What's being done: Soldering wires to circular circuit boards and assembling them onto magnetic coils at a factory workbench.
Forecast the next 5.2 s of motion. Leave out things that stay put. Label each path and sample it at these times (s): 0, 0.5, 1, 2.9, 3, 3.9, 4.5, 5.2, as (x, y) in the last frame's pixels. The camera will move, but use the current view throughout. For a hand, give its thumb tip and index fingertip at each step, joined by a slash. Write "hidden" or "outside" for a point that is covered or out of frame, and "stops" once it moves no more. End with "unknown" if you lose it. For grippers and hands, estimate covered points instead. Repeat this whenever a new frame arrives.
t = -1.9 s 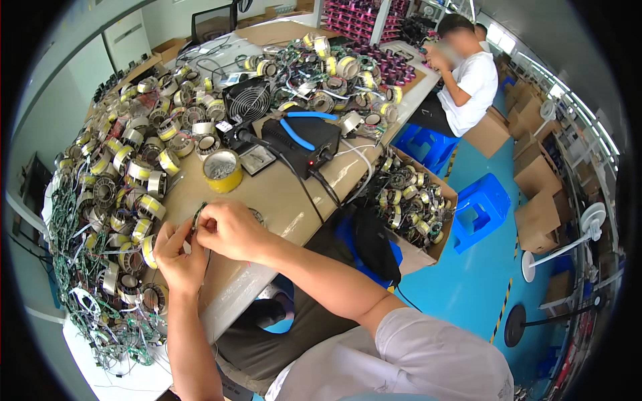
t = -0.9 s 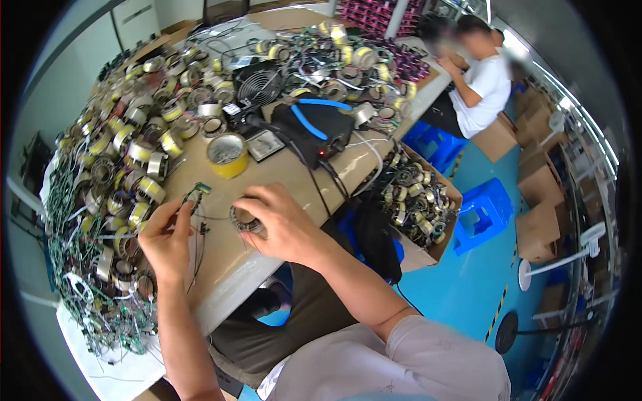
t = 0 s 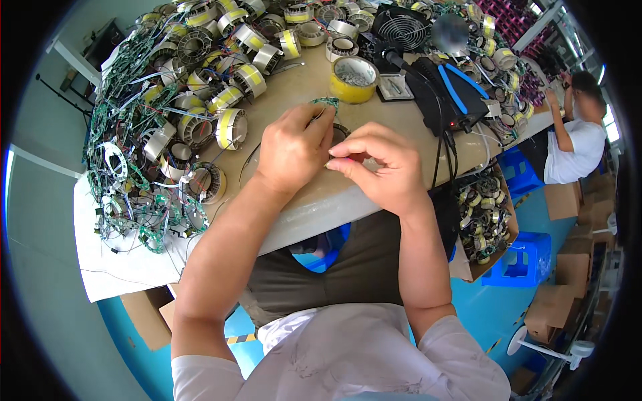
left hand: (327, 126)/(332, 112) (322, 118)/(328, 101) (304, 110)/(306, 95) (298, 123)/(308, 107) (297, 123)/(307, 107) (289, 127)/(292, 114) (298, 124)/(301, 114) (301, 125)/(303, 113)
right hand: (334, 162)/(339, 149) (347, 149)/(344, 137) (326, 127)/(325, 118) (322, 128)/(325, 130) (321, 128)/(324, 130) (318, 136)/(325, 139) (319, 142)/(321, 131) (316, 140)/(323, 128)

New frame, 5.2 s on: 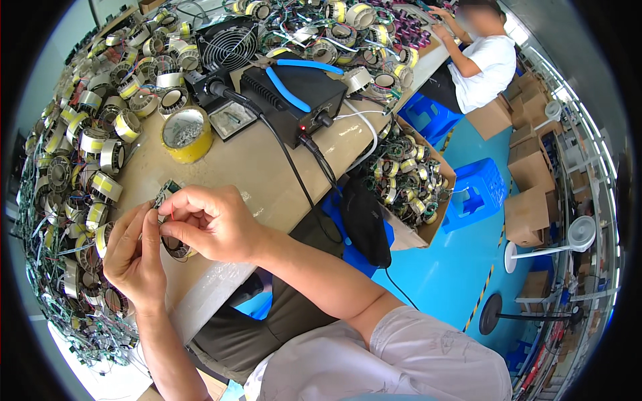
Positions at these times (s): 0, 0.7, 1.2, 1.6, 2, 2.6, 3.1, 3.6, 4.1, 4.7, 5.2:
green ring circuit board with wires: (166, 194) (165, 193) (168, 190) (164, 195) (165, 201) (159, 209) (159, 211) (157, 213) (164, 209) (170, 206) (165, 205)
left hand: (151, 218)/(146, 207) (149, 216)/(146, 204) (156, 208)/(153, 203) (146, 217)/(145, 207) (151, 219)/(150, 210) (139, 237)/(142, 226) (144, 231)/(143, 225) (141, 236)/(141, 230) (147, 229)/(147, 224) (147, 237)/(148, 224) (154, 224)/(154, 214)
right hand: (167, 229)/(166, 214) (167, 227)/(166, 217) (179, 201)/(182, 180) (168, 204)/(172, 175) (174, 207)/(173, 180) (172, 223)/(170, 187) (172, 240)/(168, 199) (172, 247)/(167, 187) (169, 243)/(166, 182) (169, 234)/(159, 183) (173, 222)/(157, 180)

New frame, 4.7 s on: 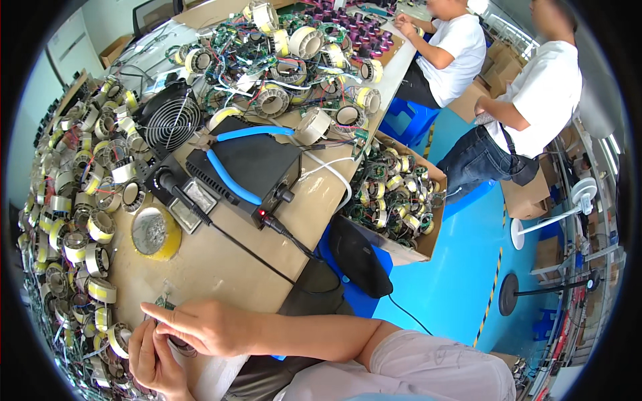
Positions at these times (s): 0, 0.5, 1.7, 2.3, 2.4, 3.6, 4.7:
green ring circuit board with wires: (162, 306) (157, 308) (159, 292) (163, 293) (163, 293) (149, 304) (150, 296)
left hand: (152, 332)/(149, 321) (154, 323)/(151, 314) (156, 311)/(151, 306) (160, 313)/(154, 306) (160, 313)/(154, 306) (170, 321)/(155, 318) (166, 317)/(153, 311)
right hand: (170, 333)/(144, 299) (170, 321)/(141, 295) (173, 308)/(175, 304) (171, 304)/(181, 303) (172, 303)/(182, 303) (196, 301)/(177, 276) (178, 304)/(157, 268)

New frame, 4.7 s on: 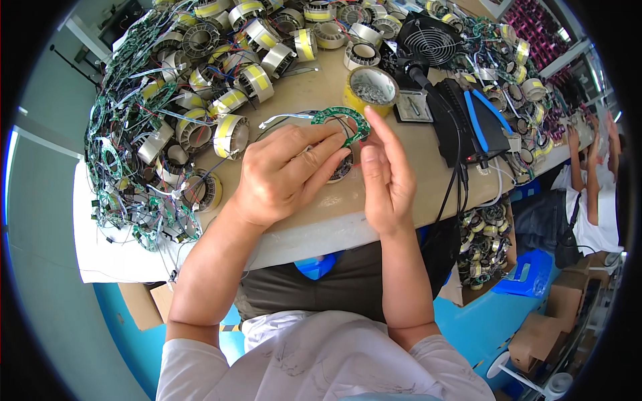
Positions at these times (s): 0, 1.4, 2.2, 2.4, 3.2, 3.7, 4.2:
black soldering iron: (423, 82) (423, 82) (423, 82) (423, 82) (459, 108) (422, 172) (413, 181)
thin solder wire: hidden (286, 137) hidden hidden hidden (297, 140) (300, 141)
left hand: (334, 152)/(341, 135) (305, 135)/(300, 131) (306, 134)/(304, 133) (304, 132)/(300, 129) (319, 136)/(317, 133) (311, 139)/(309, 137) (310, 140)/(309, 139)
right hand: (360, 153)/(368, 114) (369, 142)/(356, 120) (354, 142)/(348, 120) (359, 136)/(361, 108) (491, 134)/(478, 119) (452, 186)/(436, 163) (446, 192)/(426, 173)

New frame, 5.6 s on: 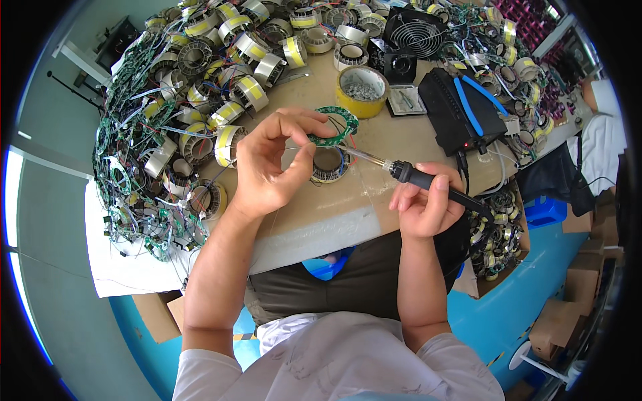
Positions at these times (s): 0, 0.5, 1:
black soldering iron: (407, 173) (408, 174) (414, 143)
right hand: (446, 181)/(420, 167) (448, 181)/(421, 165) (439, 151)/(424, 132)

